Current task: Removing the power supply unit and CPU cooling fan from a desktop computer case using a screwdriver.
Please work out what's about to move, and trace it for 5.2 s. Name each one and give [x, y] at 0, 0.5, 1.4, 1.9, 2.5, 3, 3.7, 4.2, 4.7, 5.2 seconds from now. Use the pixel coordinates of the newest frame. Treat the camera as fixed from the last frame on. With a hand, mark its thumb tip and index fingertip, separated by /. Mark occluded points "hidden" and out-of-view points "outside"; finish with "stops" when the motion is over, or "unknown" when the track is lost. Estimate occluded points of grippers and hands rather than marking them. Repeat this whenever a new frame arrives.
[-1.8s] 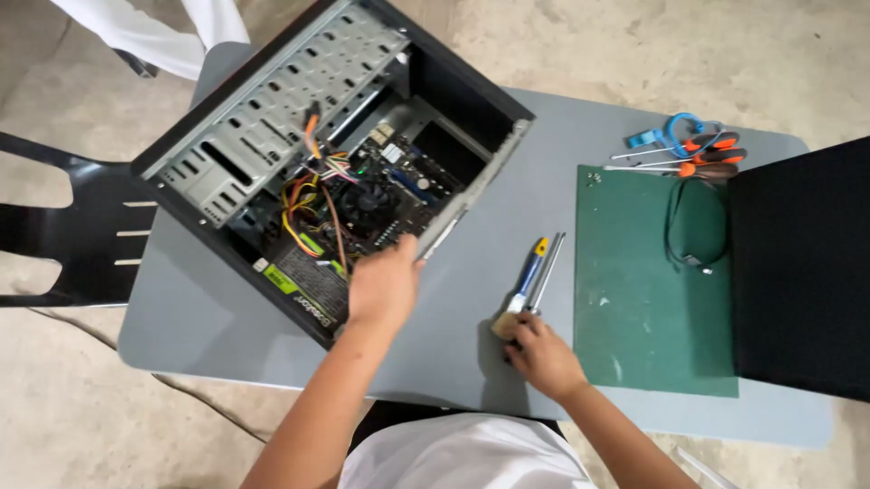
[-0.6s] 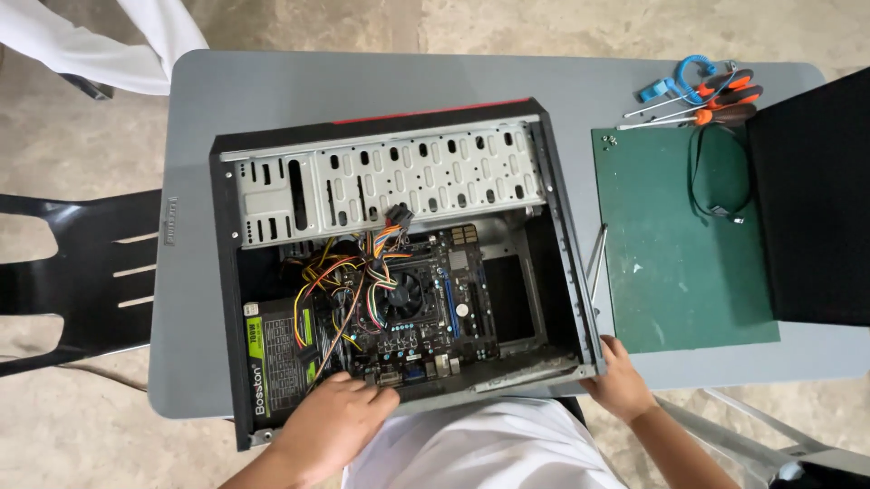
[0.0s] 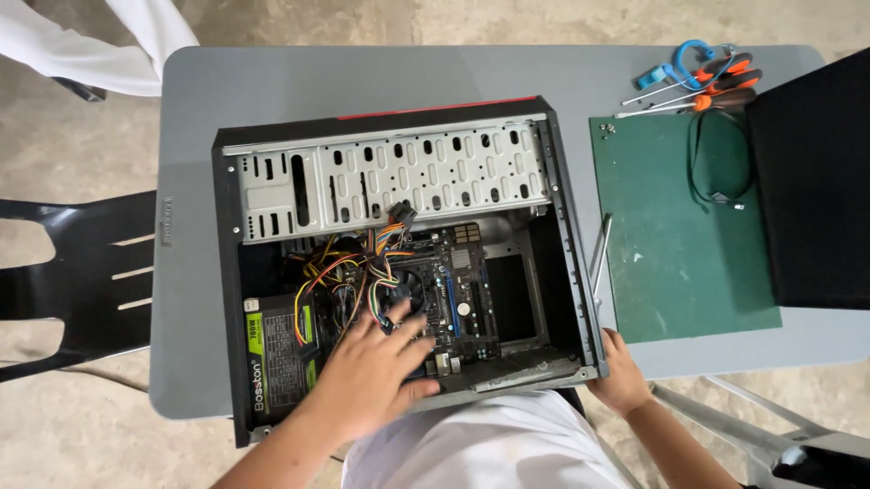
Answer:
black power supply with green label and wires: [283, 356] [283, 356] [283, 356] [284, 344] [296, 341] [299, 340] [299, 342] [298, 325] [289, 331] [295, 326]
left hand: [446, 386]/[434, 341] [330, 270]/[328, 233] [324, 335]/[312, 270] [324, 404]/[304, 275] [337, 350]/[300, 259] [336, 301]/[317, 245] [330, 288]/[335, 237] [348, 312]/[302, 245] [251, 335]/[217, 298] [248, 339]/[219, 296]
right hand: [590, 368]/[577, 337] [585, 372]/[574, 341] [622, 292]/[637, 265] [298, 382]/[327, 319] [336, 337]/[334, 312] [356, 342]/[345, 320] [325, 394]/[342, 370] [345, 354]/[341, 328] [298, 378]/[281, 278] [294, 403]/[250, 282]

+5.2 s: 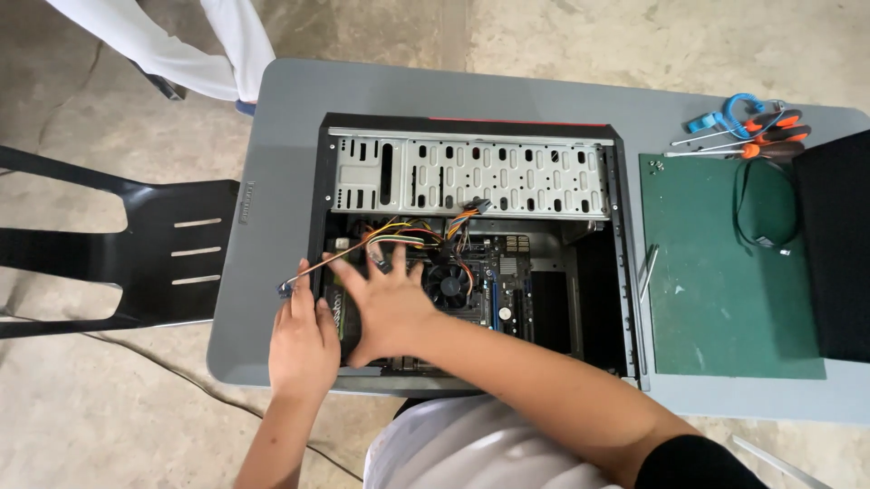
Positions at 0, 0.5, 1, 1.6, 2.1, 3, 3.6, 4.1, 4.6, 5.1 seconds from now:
black power supply with green label and wires: [367, 299] [375, 293] [425, 305] [631, 388] outside outside [853, 332] [807, 327] [812, 321] [789, 323]
black SATA data cable: [767, 204] [767, 204] [767, 204] [767, 204] [767, 204] [767, 204] [767, 204] [751, 218] [833, 257] [821, 260]
left hand: [319, 309]/[302, 265] [304, 309]/[300, 265] [337, 311]/[335, 281] [547, 313]/[499, 260] [567, 317]/[562, 216] [722, 302]/[706, 284] [733, 361]/[697, 349] [723, 358]/[687, 352] [748, 365]/[714, 355] [732, 352]/[713, 340]
right hand: [356, 370]/[333, 255] [368, 353]/[344, 241] [448, 330]/[399, 205] [640, 398]/[647, 244] outside outside [841, 325]/[806, 282] [734, 262]/[758, 264] [839, 290]/[815, 292] [844, 307]/[833, 303]

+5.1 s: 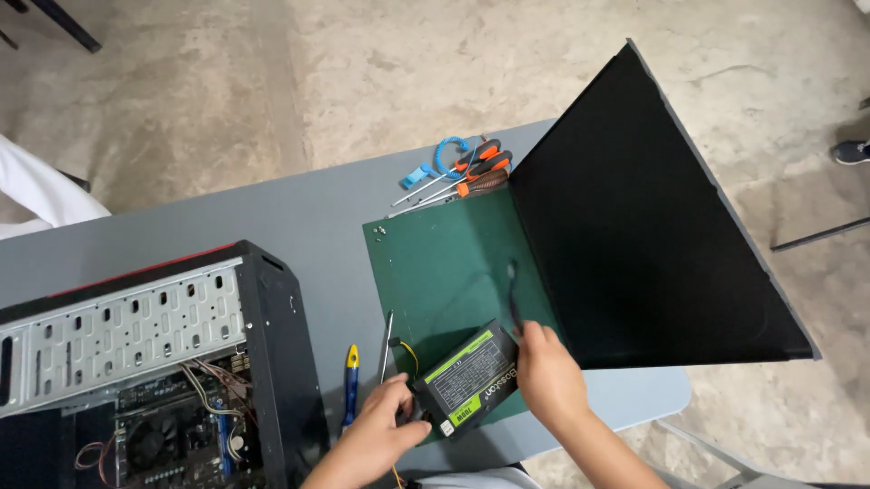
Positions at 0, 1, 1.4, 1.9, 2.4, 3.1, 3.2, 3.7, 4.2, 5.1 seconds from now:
black power supply with green label and wires: [466, 380] [499, 350] [503, 257] [507, 224] [505, 225] [513, 220] stops
black SATA data cable: [514, 292] [525, 256] [509, 186] [489, 167] [490, 166] [557, 266] stops
left hand: [424, 428]/[408, 419] [491, 443]/[488, 421] [533, 388]/[526, 342] [535, 334]/[524, 326] [539, 328]/[524, 320] [484, 379]/[459, 359] [491, 380]/[464, 365] [528, 391]/[519, 410] [438, 379]/[448, 384] [266, 449]/[286, 447]
right hand: [523, 342]/[523, 336] [473, 345]/[517, 287] [494, 244]/[526, 194] [475, 211]/[512, 169] [507, 187]/[527, 174] [559, 342]/[557, 334] [519, 404]/[533, 375] [591, 414]/[598, 418] [625, 397]/[628, 396] [506, 402]/[523, 413]

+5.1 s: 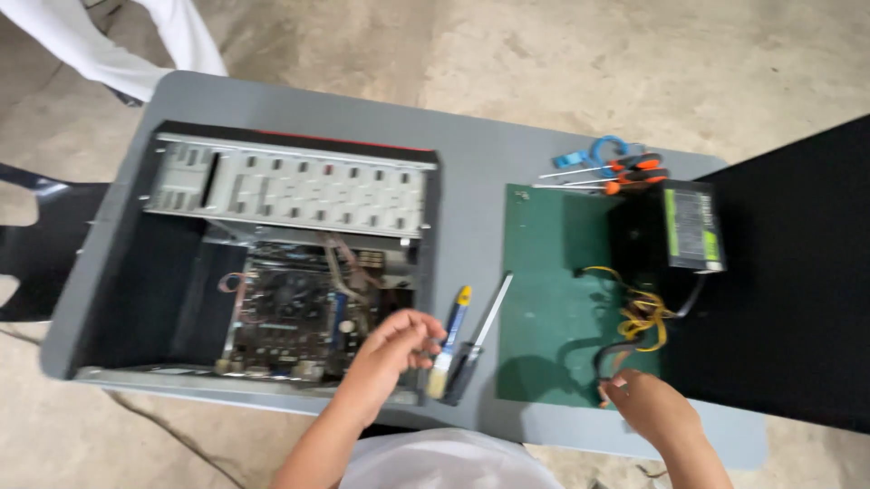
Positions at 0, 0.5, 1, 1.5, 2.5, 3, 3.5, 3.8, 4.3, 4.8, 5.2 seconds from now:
open black computer case: [265, 265] [265, 265] [293, 266] [321, 281] [277, 264] stops
long screwdriver with dark translucent handle: [480, 340] [480, 340] [480, 340] [480, 340] [463, 223] [462, 219] [463, 223] [459, 215] [386, 142] [378, 140] [410, 146]
left hand: [423, 326]/[437, 332] [133, 253]/[137, 244] [117, 268]/[116, 226] [147, 226]/[144, 201] [379, 267]/[385, 228] [380, 268]/[389, 232] [381, 270]/[388, 232] [380, 271]/[388, 231] [391, 278]/[395, 235] stops
right hand: [605, 382]/[612, 398] [411, 301]/[442, 287] [428, 321]/[459, 307] [486, 384]/[487, 375] [529, 231]/[550, 229] [527, 228]/[553, 225] [528, 232]/[552, 226] [520, 223]/[538, 217] [411, 131]/[446, 109] [400, 104]/[448, 98] [450, 106]/[478, 114]

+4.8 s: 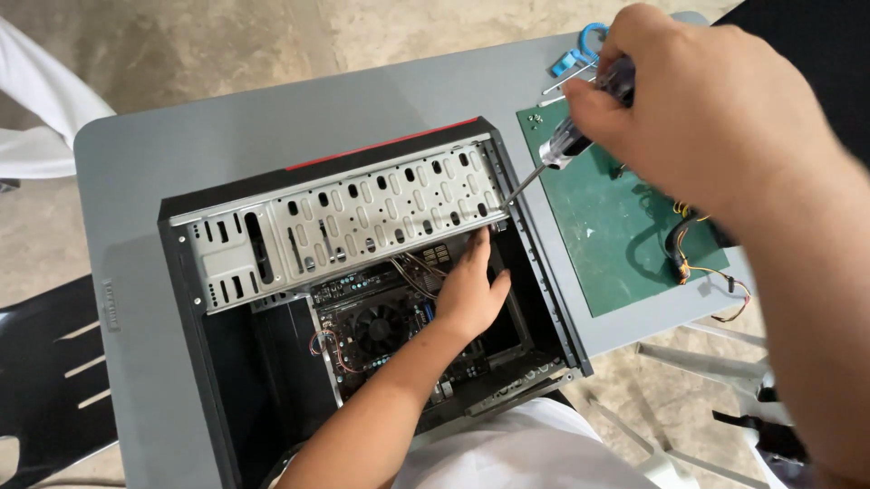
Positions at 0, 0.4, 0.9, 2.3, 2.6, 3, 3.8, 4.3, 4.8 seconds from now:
long screwdriver with dark translucent handle: [564, 143] [591, 133] [604, 136] [569, 158] [573, 149] [539, 153] [559, 159] stops
left hand: [508, 272]/[483, 226] [508, 272]/[484, 227] [508, 273]/[485, 226] [509, 272]/[483, 226] [501, 270]/[492, 236] [579, 158]/[584, 150] [602, 186]/[603, 163] [618, 176]/[570, 134] [584, 181]/[595, 161]
right hand: [577, 91]/[622, 62] [627, 71]/[653, 69] [645, 79]/[658, 87] [601, 145]/[597, 121] [602, 140]/[597, 115] [615, 145]/[572, 169] [640, 184]/[564, 110] [587, 134]/[598, 109] [642, 148]/[588, 132]

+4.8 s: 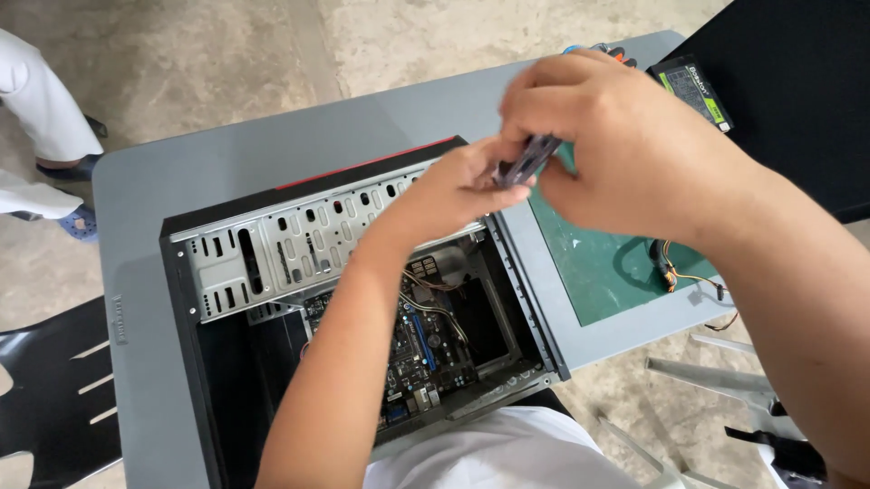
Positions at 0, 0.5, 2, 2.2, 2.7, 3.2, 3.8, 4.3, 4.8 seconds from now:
long screwdriver with dark translucent handle: [517, 170] [512, 158] [518, 168] [520, 176] [519, 172] [516, 168] [515, 173] [614, 212] [691, 253]
left hand: [529, 193]/[539, 174] [527, 194]/[518, 166] [525, 187]/[536, 167] [543, 198]/[542, 148] [525, 196]/[541, 178] [527, 203]/[517, 175] [546, 192]/[511, 177] [470, 250]/[476, 192] [463, 266]/[478, 258]
right hand: [563, 161]/[514, 148] [507, 172]/[490, 93] [538, 190]/[498, 99] [533, 147]/[537, 130] [565, 170]/[526, 143] [516, 182]/[514, 115] [521, 158]/[520, 122] [657, 195]/[698, 152] [785, 251]/[832, 231]

